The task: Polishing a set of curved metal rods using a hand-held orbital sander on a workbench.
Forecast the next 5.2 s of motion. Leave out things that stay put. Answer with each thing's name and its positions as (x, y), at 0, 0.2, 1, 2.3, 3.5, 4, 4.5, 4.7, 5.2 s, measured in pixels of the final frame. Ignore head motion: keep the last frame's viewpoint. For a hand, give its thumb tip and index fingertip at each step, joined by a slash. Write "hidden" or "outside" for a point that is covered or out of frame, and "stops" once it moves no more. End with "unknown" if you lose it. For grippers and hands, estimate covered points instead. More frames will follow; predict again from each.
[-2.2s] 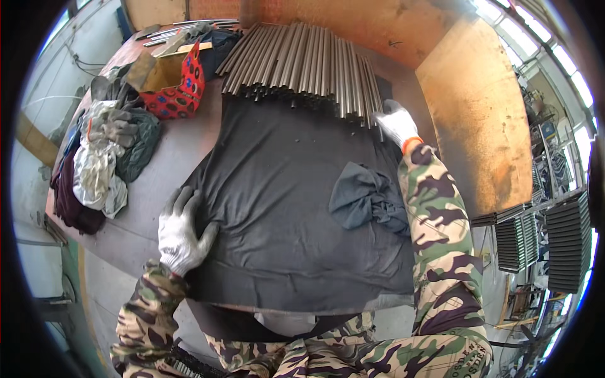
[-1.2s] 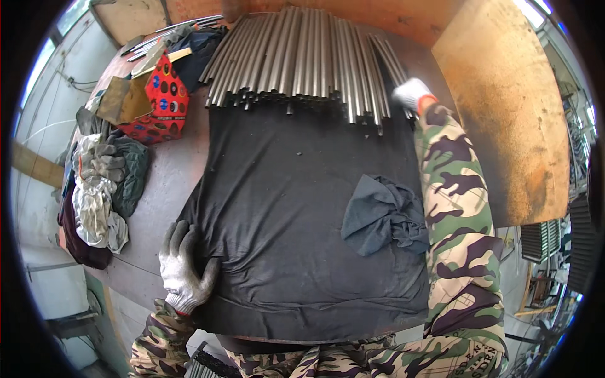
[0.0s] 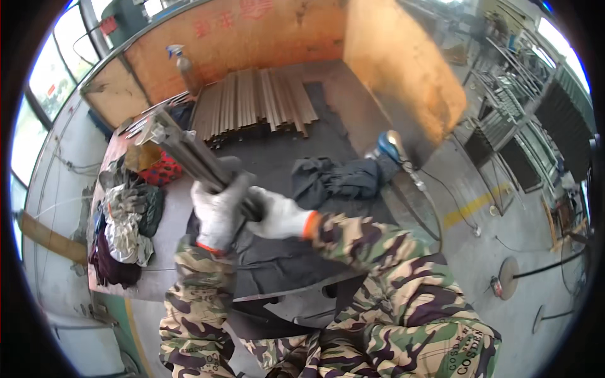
bundle of metal rods: (206, 168) (219, 182) (173, 218) (233, 177) (242, 163) (264, 212) (270, 219) (267, 225) (266, 225)
left hand: (242, 178)/(232, 163) (256, 195)/(250, 187) (232, 212)/(222, 201) (262, 196)/(244, 169) (274, 192)/(256, 185) (212, 201)/(207, 198) (238, 229)/(226, 211) (248, 244)/(221, 214) (251, 253)/(225, 217)
right hand: (252, 223)/(246, 198) (282, 173)/(276, 167) (297, 134)/(297, 133) (270, 211)/(264, 196) (260, 229)/(263, 205) (331, 213)/(320, 195) (320, 215)/(311, 182) (315, 220)/(308, 181) (323, 231)/(313, 190)

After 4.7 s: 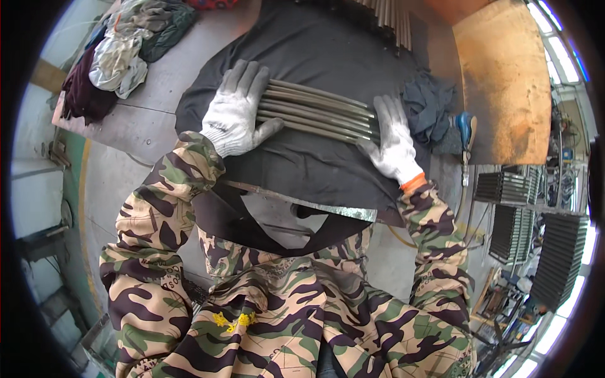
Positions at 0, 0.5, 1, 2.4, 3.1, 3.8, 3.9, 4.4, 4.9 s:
bundle of metal rods: (310, 112) (308, 111) (325, 109) (316, 104) (317, 100) (310, 99) (315, 100) stops
blue orbital sander: (460, 130) (460, 130) (460, 130) (482, 123) (392, 122) (386, 122) (392, 115) (384, 122) (379, 117)
left hand: (274, 120)/(266, 70) (271, 133)/(269, 75) (263, 122)/(275, 64) (301, 117)/(290, 63) (315, 102)/(300, 59) (308, 91)/(294, 52) (308, 93)/(294, 55) (298, 91)/(289, 53) (305, 87)/(295, 53)
right hand: (359, 139)/(381, 98) (357, 155)/(379, 110) (406, 117)/(401, 98) (477, 113)/(496, 108) (391, 116)/(398, 96) (386, 109)/(396, 91) (389, 106)/(399, 89) (385, 112)/(392, 93) (383, 110)/(390, 91)

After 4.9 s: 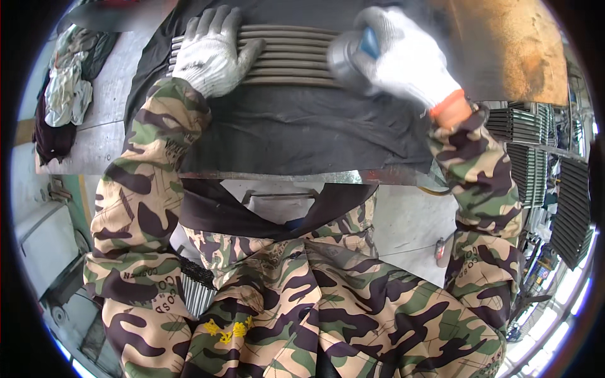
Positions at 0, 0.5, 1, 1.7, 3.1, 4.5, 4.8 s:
blue orbital sander: (357, 55) (368, 46) (361, 49) (360, 54) (329, 64) (337, 48) (356, 53)
left hand: (259, 41)/(240, 8) (260, 59)/(241, 20) (261, 51)/(241, 14) (264, 48)/(240, 13) (266, 41)/(238, 12) (286, 114)/(281, 49) (273, 210)/(268, 150)
right hand: (360, 45)/(365, 22) (370, 36)/(375, 21) (358, 42)/(364, 21) (364, 47)/(367, 23) (339, 51)/(340, 26) (349, 34)/(355, 13) (359, 38)/(365, 16)

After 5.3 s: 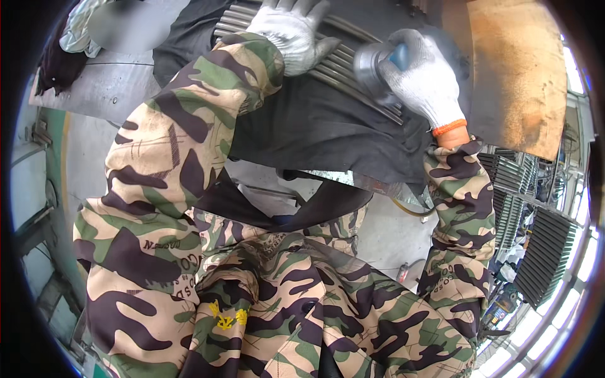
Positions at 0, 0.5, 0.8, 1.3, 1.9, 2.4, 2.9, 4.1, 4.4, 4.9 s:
bundle of metal rods: (317, 52) (327, 49) (314, 49) (304, 51) (280, 37) (301, 34) (308, 25) (312, 29) (312, 27) (304, 29)
blue orbital sander: (386, 68) (386, 73) (373, 60) (406, 72) (440, 79) (392, 66) (396, 56) (395, 53) (394, 58) (392, 51)
left hand: (332, 37)/outside (332, 35)/(322, 2) (324, 28)/outside (331, 84)/(337, 24) (362, 83)/(358, 31) (325, 36)/outside (344, 20)/outside (352, 176)/(364, 121) (337, 27)/outside (331, 56)/outside
right hand: (388, 59)/(397, 39) (379, 59)/(389, 42) (373, 53)/(383, 34) (410, 62)/(422, 48) (445, 76)/(458, 62) (396, 56)/(404, 39) (398, 47)/(409, 32) (397, 44)/(408, 30) (395, 48)/(407, 33) (393, 42)/(404, 25)

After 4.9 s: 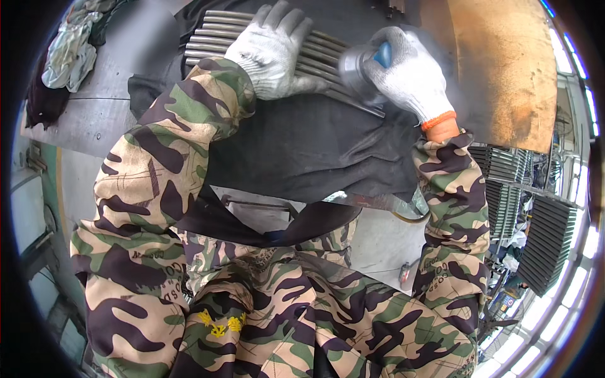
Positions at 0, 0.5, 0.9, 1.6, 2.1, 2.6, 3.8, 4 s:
bundle of metal rods: (288, 54) (296, 59) (292, 62) (298, 65) (293, 66) (304, 59) (304, 76) (302, 72)
blue orbital sander: (371, 68) (382, 85) (379, 70) (363, 59) (365, 85) (379, 78) (350, 85) (345, 81)
left hand: (314, 78)/(311, 20) (321, 60)/(306, 16) (310, 65)/(305, 23) (305, 49)/(286, 10) (301, 50)/(281, 14) (290, 38)/(278, 4) (283, 59)/(277, 28) (285, 53)/(274, 26)
right hand: (371, 59)/(381, 41) (382, 73)/(390, 57) (374, 59)/(384, 43) (359, 51)/(368, 32) (362, 71)/(369, 50) (379, 63)/(390, 52) (361, 76)/(360, 59) (353, 73)/(352, 57)

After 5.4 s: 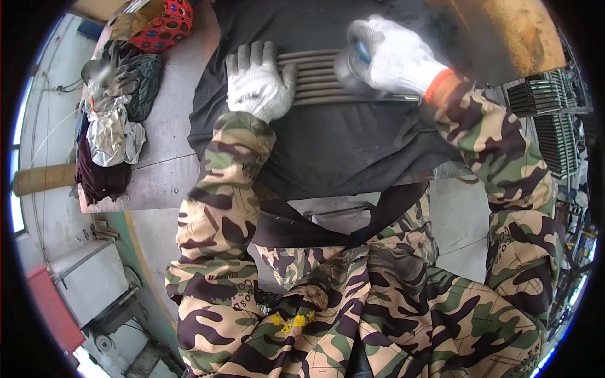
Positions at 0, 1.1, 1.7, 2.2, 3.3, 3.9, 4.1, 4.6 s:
bundle of metal rods: (323, 77) (322, 63) (313, 54) (322, 55) (322, 67) (314, 74) (318, 71) (316, 79)
blue orbital sander: (359, 64) (352, 57) (347, 48) (352, 52) (381, 57) (367, 53) (362, 46) (348, 48)
left hand: (291, 62)/(273, 45) (303, 52)/(292, 31) (296, 31)/(278, 17) (297, 31)/(280, 13) (281, 60)/(268, 37) (283, 72)/(259, 48) (286, 69)/(264, 44) (287, 76)/(262, 48)
right hand: (357, 55)/(354, 39) (345, 43)/(355, 32) (347, 28)/(352, 18) (352, 29)/(354, 19) (380, 43)/(383, 37) (366, 42)/(366, 27) (358, 40)/(359, 25) (343, 40)/(344, 25)

